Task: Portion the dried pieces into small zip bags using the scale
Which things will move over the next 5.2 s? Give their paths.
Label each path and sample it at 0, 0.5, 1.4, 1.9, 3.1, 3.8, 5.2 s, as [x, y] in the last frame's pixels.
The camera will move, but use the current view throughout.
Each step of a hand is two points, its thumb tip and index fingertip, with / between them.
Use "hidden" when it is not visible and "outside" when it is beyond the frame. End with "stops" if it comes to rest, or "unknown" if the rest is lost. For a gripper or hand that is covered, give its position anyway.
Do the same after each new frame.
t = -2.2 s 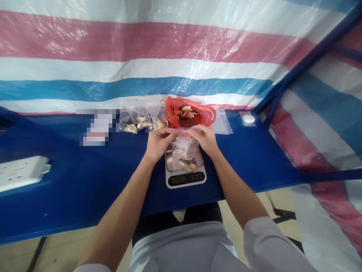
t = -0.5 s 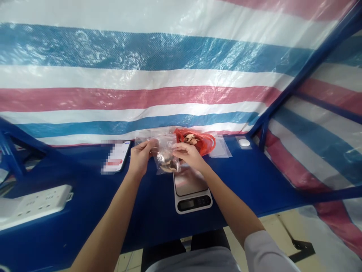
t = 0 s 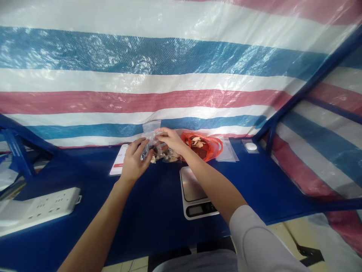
clear zip bag: hidden hidden hidden hidden [229, 149] [229, 149] [221, 156]
left hand: [152, 150]/[150, 140] [155, 155]/[158, 146] [154, 157]/[160, 148] [164, 159]/[164, 150] [178, 175]/[176, 162] unknown
right hand: [155, 137]/[153, 131] [157, 140]/[158, 140] [167, 161]/[162, 149] [177, 158]/[171, 151] [218, 158]/[215, 152] [219, 158]/[216, 155] [228, 146]/[223, 146]

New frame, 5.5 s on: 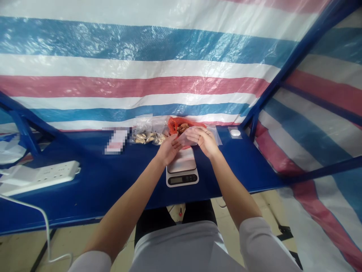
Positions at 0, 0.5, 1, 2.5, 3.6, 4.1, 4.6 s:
clear zip bag: [187, 138] [174, 140] [163, 147] [171, 148] [173, 146] stops
left hand: [178, 135]/[178, 136] [169, 135]/[165, 128] [162, 138]/[165, 133] [171, 141]/[171, 134] [179, 147]/[174, 131] [179, 146]/[172, 132] [183, 144]/[176, 131]
right hand: [193, 128]/[192, 129] [189, 127]/[183, 131] [171, 136]/[170, 137] [177, 137]/[175, 138] [172, 140]/[173, 142] [172, 140]/[171, 143] [171, 139]/[171, 140]

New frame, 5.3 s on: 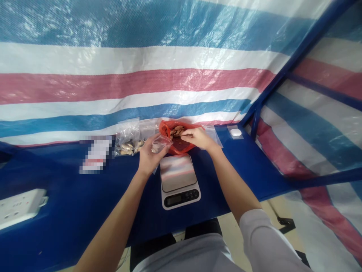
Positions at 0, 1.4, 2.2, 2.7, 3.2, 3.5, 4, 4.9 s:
pinch of dried pieces: hidden hidden hidden hidden [177, 137] [178, 135] [167, 144] [164, 146]
right hand: [181, 137]/[179, 138] [169, 138]/[165, 136] [174, 137]/[172, 134] [176, 139]/[172, 136] [177, 139]/[175, 138] [177, 136]/[177, 134] [167, 143]/[165, 141] [167, 145]/[162, 145]

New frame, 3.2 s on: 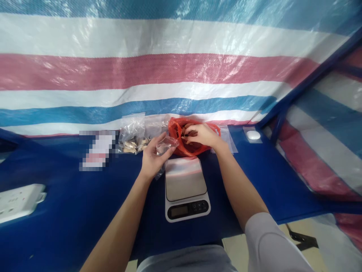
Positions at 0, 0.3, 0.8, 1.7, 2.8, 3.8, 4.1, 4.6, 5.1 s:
pinch of dried pieces: [186, 137] [187, 135] [175, 146] [171, 147] hidden hidden hidden hidden hidden
right hand: [186, 139]/[184, 137] [186, 136]/[187, 133] [175, 144]/[173, 141] [175, 146]/[169, 145] [187, 136]/[181, 134] [179, 136]/[175, 140] [181, 142]/[178, 140] [184, 144]/[180, 142] [186, 137]/[182, 135]

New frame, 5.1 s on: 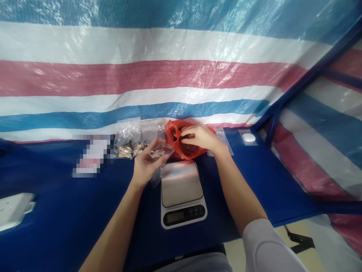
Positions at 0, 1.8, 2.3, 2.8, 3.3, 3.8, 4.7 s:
clear zip bag: [159, 157] [160, 164] [159, 159] [154, 157] [148, 151] [151, 153] [156, 154]
red plastic bag of dried pieces: [189, 141] [189, 141] [189, 141] [185, 139] [179, 139] stops
pinch of dried pieces: [184, 139] [163, 155] hidden hidden hidden hidden hidden
left hand: [169, 156]/[160, 137] [173, 161]/[166, 143] [169, 157]/[161, 141] [161, 153]/[155, 140] [154, 147]/[145, 134] [158, 146]/[151, 134] [163, 150]/[156, 140]
right hand: [183, 141]/[178, 139] [166, 156]/[162, 156] [184, 137]/[180, 135] [165, 145]/[160, 139] [156, 145]/[146, 139] [178, 142]/[170, 137] [192, 141]/[187, 140]

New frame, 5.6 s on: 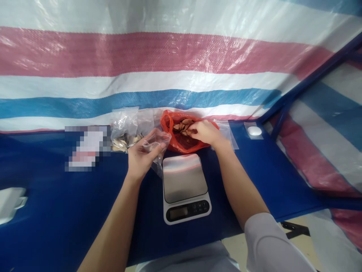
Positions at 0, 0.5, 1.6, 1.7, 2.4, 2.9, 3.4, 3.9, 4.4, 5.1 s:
clear zip bag: [158, 148] [158, 150] [161, 155] [161, 155] [160, 152] [161, 153] [162, 152] [161, 152] [163, 152] [160, 158]
pinch of dried pieces: hidden hidden hidden hidden hidden hidden hidden [183, 134] [182, 137] [160, 151]
left hand: [167, 144]/[155, 130] [167, 147]/[157, 131] [176, 156]/[167, 134] [176, 156]/[167, 134] [168, 150]/[157, 131] [169, 150]/[158, 132] [170, 150]/[159, 132] [171, 151]/[161, 133] [173, 153]/[163, 133] [173, 156]/[167, 136]

